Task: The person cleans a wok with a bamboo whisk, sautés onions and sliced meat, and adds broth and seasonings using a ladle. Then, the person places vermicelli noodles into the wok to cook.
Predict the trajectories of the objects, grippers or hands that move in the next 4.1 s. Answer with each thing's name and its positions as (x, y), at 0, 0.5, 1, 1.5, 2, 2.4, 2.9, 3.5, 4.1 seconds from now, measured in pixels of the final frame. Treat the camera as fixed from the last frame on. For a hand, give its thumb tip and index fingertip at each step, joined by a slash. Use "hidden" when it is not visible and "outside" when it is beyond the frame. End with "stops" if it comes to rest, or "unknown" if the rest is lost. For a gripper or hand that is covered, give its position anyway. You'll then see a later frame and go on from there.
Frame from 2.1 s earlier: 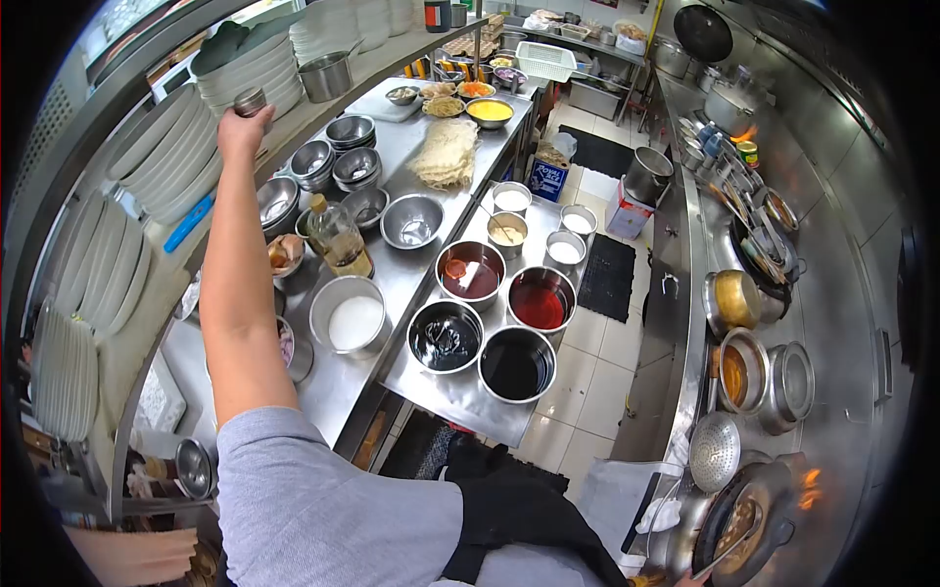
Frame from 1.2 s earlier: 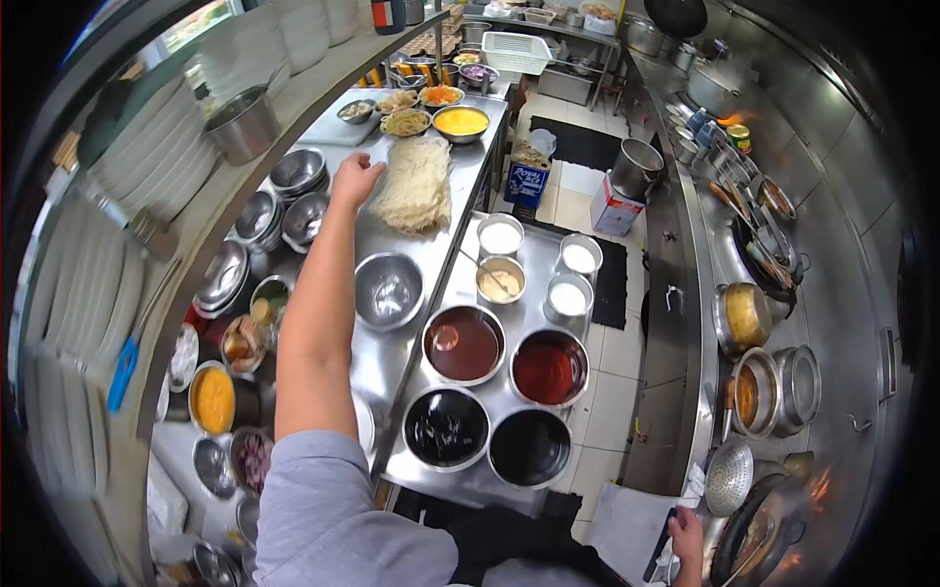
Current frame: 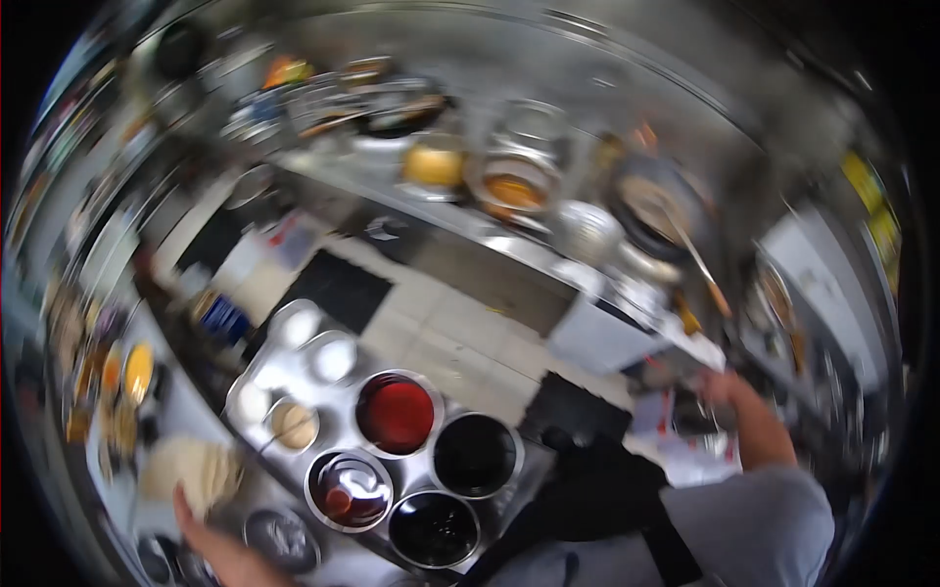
block of vermicelli noodles: (191, 473) (204, 380) (594, 190) (637, 184) (674, 142) (683, 162) (679, 147) (671, 181) (665, 184)
long steel ladle: (690, 249) (702, 235) (739, 317) (741, 305) (737, 259) stops
left hand: (184, 462)/(195, 454) (209, 402)/(202, 393) (593, 206)/(573, 206) (645, 193)/(633, 182) (680, 137)/(676, 138) (672, 158)/(673, 162) (668, 162)/(663, 161) (681, 162)/(685, 164) (681, 160)/(686, 167)
right hand: (697, 390)/(698, 383) (711, 288)/(712, 268) (726, 365)/(735, 349) (730, 278)/(731, 267) (710, 162)/(708, 158) (728, 153)/(728, 150) (731, 139)/(727, 133) (699, 177)/(696, 173) (704, 178)/(701, 177)

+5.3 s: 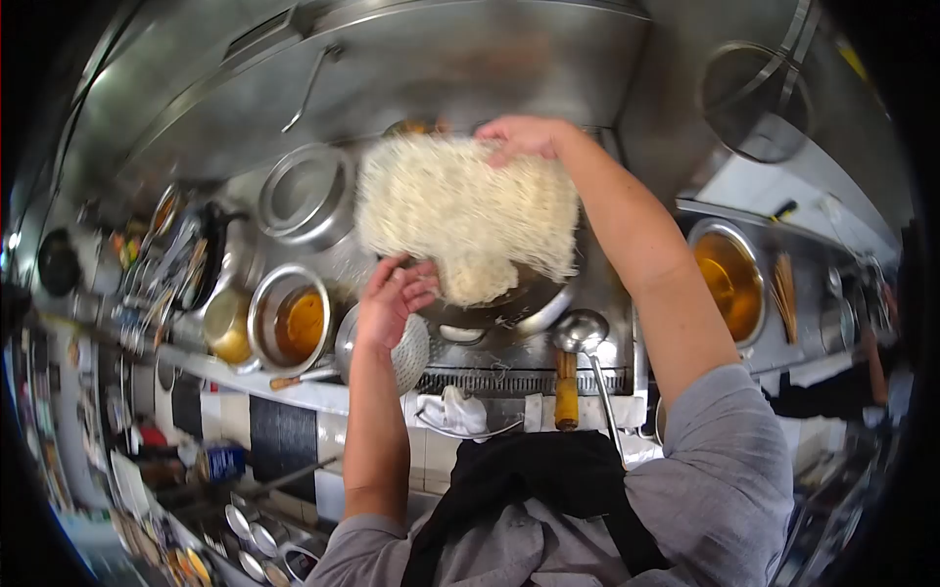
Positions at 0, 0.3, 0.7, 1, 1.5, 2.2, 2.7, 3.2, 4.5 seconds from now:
block of vermicelli noodles: (467, 205) (466, 244) (478, 243) stops
long steel ladle: (601, 384) (601, 384) (601, 384) (575, 386) (471, 305) (446, 284) (696, 500) (726, 503) (650, 491)
black wok: (496, 279) (496, 279) (496, 279) (496, 279) (496, 279) (496, 279) (509, 272) (576, 298) (482, 247)
left hand: (397, 269)/(403, 255) (359, 326)/(356, 318) (357, 276)/(354, 273) (356, 281)/(353, 279) (325, 267)/(320, 256) (443, 306)/(453, 289) (480, 345)/(470, 342) (541, 406)/(551, 391) (449, 356)/(454, 349)
right hand: (488, 164)/(471, 151) (487, 222)/(480, 205) (627, 419)/(631, 417) (597, 464)/(614, 457) (556, 394)/(576, 356) (543, 330)/(511, 281) (629, 526)/(655, 498) (661, 517)/(686, 499) (625, 499)/(660, 443)

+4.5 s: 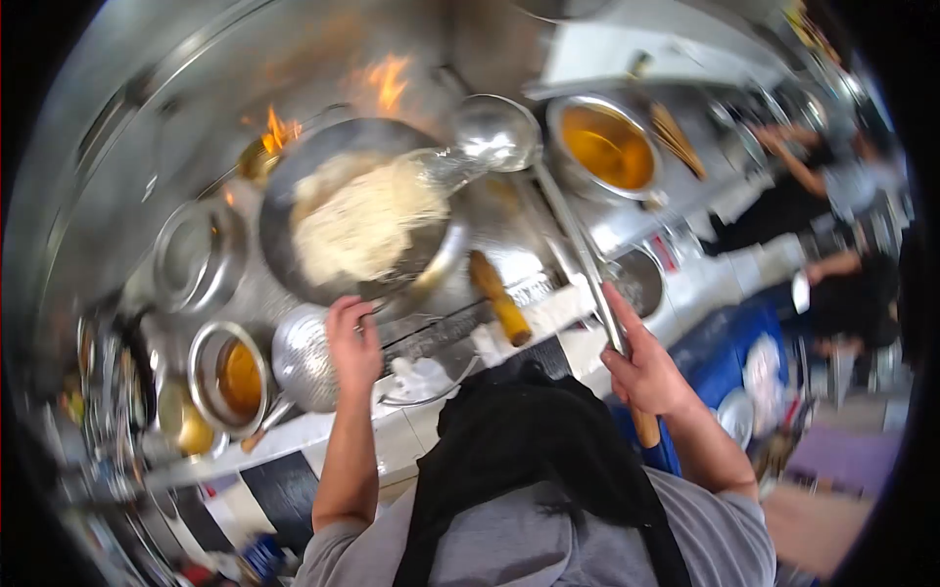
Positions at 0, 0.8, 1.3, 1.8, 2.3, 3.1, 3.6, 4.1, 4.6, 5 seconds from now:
long steel ladle: (573, 242) (430, 197) (379, 172) (360, 180) (393, 199) hidden hidden hidden hidden hidden
left hand: (367, 320)/(368, 311) (390, 309)/(388, 298) (480, 497)/(474, 486) (464, 549)/(459, 542) (391, 542)/(387, 532) (282, 568)/(277, 560) outside outside outside outside
right hand: (609, 361)/(610, 290) (528, 245)/(483, 209) (470, 201)/(418, 176) (449, 213)/(397, 197) (496, 251)/(441, 222) (217, 477)/(202, 484) (216, 507)/(217, 505) (163, 543)/(166, 545) (158, 547)/(161, 546) (134, 519)/(134, 511)

